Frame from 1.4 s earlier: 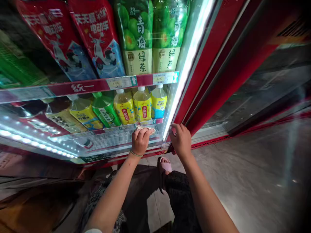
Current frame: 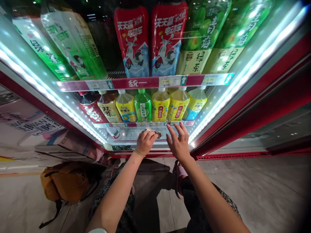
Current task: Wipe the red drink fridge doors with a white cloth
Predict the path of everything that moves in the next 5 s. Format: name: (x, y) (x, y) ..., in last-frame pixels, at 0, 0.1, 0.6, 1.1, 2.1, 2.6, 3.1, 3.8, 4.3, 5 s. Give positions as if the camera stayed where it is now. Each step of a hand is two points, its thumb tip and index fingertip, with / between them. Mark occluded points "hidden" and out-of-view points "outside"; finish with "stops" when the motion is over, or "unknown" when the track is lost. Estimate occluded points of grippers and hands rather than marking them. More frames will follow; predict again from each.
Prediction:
white cloth: (153, 133) (149, 131) (131, 129) (120, 132) (98, 133) (87, 132) (97, 139) (103, 144) (106, 140) (110, 138)
left hand: (155, 135)/(158, 135) (152, 135)/(156, 134) (135, 134)/(139, 132) (120, 135)/(125, 133) (100, 136)/(104, 133) (89, 136)/(91, 132) (97, 143)/(100, 140) (104, 146)/(107, 145) (105, 141)/(109, 140) (112, 140)/(116, 140)
right hand: (170, 135)/(167, 125) (167, 135)/(165, 125) (154, 133)/(152, 124) (143, 137)/(139, 128) (129, 142)/(123, 133) (130, 141)/(123, 133) (129, 140)/(123, 133) (130, 140)/(124, 132) (132, 141)/(125, 133) (138, 137)/(134, 128)

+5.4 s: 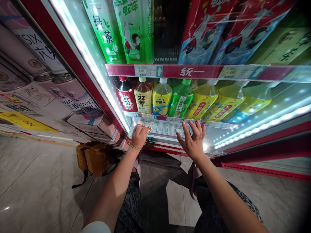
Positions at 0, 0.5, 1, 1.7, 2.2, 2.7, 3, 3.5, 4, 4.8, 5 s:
white cloth: (144, 126) (150, 127) (158, 128) (167, 126) (172, 124) (180, 139) (184, 126) (195, 140) (205, 138) (208, 141) (212, 141)
left hand: (145, 128)/(148, 129) (151, 130)/(154, 130) (160, 131)/(162, 132) (170, 131)/(173, 131) (175, 130)/(179, 129) (181, 141)/(182, 144) (185, 133)/(189, 131) (200, 144)/(196, 147) (207, 140)/(207, 143) (209, 141)/(208, 142) (206, 141)/(206, 140)
right hand: (178, 133)/(183, 124) (179, 132)/(183, 122) (186, 134)/(190, 124) (192, 135)/(191, 128) (198, 138)/(194, 133) (205, 140)/(202, 134) (209, 140)/(206, 134) (229, 144)/(227, 137) (232, 146)/(229, 140) (211, 148)/(211, 141) (212, 144)/(210, 140)

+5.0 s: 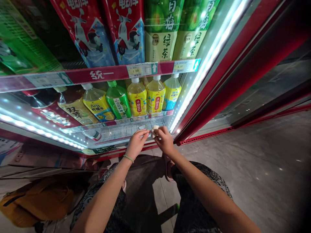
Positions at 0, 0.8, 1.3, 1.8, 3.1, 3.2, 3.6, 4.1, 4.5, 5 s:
white cloth: (155, 131) (158, 126) (164, 131) (173, 128) (154, 133) (146, 134) (131, 138) (104, 146) (84, 152) (119, 144)
left hand: (148, 133)/(149, 132) (138, 133)/(142, 131) (144, 135)/(147, 133) (149, 136)/(152, 134) (129, 143)/(132, 143) (120, 144)/(123, 143) (97, 147)/(101, 145) (65, 157)/(72, 153) (55, 157)/(62, 153) (89, 151)/(94, 149)
right hand: (157, 134)/(154, 131) (156, 131)/(153, 130) (165, 131)/(164, 132) (173, 129)/(171, 129) (151, 136)/(152, 134) (144, 137)/(145, 134) (129, 141)/(130, 136) (104, 150)/(100, 145) (83, 155)/(81, 152) (121, 148)/(116, 145)

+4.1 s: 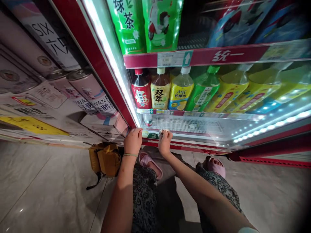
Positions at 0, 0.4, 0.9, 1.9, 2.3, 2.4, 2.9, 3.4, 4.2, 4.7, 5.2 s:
white cloth: (163, 133) (144, 132) (174, 135) (248, 143) (208, 137) (200, 136) (170, 131) (149, 130) (218, 135) (255, 140) (200, 131)
left hand: (140, 131)/(143, 130) (135, 129)/(137, 128) (160, 133)/(162, 132) (224, 143)/(223, 144) (202, 139)/(203, 140) (193, 138)/(194, 139) (154, 131)/(157, 131) (143, 131)/(146, 131) (198, 134)/(198, 135) (214, 136)/(213, 137) (185, 134)/(186, 135)
right hand: (162, 136)/(160, 131) (143, 135)/(141, 132) (175, 140)/(170, 135) (243, 145)/(242, 139) (207, 141)/(205, 136) (199, 140)/(197, 135) (169, 135)/(166, 131) (150, 134)/(146, 130) (218, 138)/(213, 135) (250, 143)/(251, 138) (198, 135)/(195, 131)

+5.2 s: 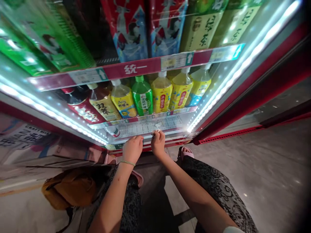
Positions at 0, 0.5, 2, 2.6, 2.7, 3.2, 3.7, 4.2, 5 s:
white cloth: (156, 131) (124, 138) (197, 125) (200, 122) (202, 120) (197, 120) (184, 128) (170, 129) (157, 129)
left hand: (140, 140)/(143, 139) (104, 150)/(109, 147) (152, 133)/(154, 133) (162, 136)/(164, 136) (163, 136)/(164, 136) (160, 138)/(161, 137) (156, 139)/(158, 138) (153, 138)/(155, 137) (141, 141)/(144, 140)
right hand: (155, 135)/(152, 133) (124, 141)/(121, 139) (198, 129)/(194, 128) (202, 124)/(198, 123) (201, 123)/(198, 122) (197, 123)/(193, 122) (185, 128)/(181, 127) (171, 130)/(166, 128) (159, 132)/(154, 130)

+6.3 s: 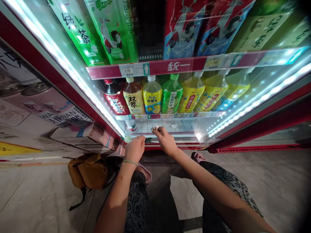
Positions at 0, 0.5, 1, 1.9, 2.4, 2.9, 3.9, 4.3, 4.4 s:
white cloth: (155, 129) (150, 122) (142, 123) (124, 125) (117, 127) (140, 125) (156, 124) (162, 131) (173, 122)
left hand: (142, 140)/(145, 139) (134, 137)/(137, 135) (124, 137)/(128, 135) (112, 139)/(116, 135) (106, 138)/(110, 134) (120, 133)/(123, 130) (141, 131)/(144, 130) (147, 131)/(149, 131) (151, 132)/(154, 131)
right hand: (159, 135)/(152, 129) (151, 133)/(145, 126) (142, 132)/(137, 126) (126, 133)/(120, 127) (120, 136)/(114, 129) (143, 134)/(136, 128) (160, 133)/(153, 128) (168, 136)/(161, 131) (175, 131)/(167, 124)

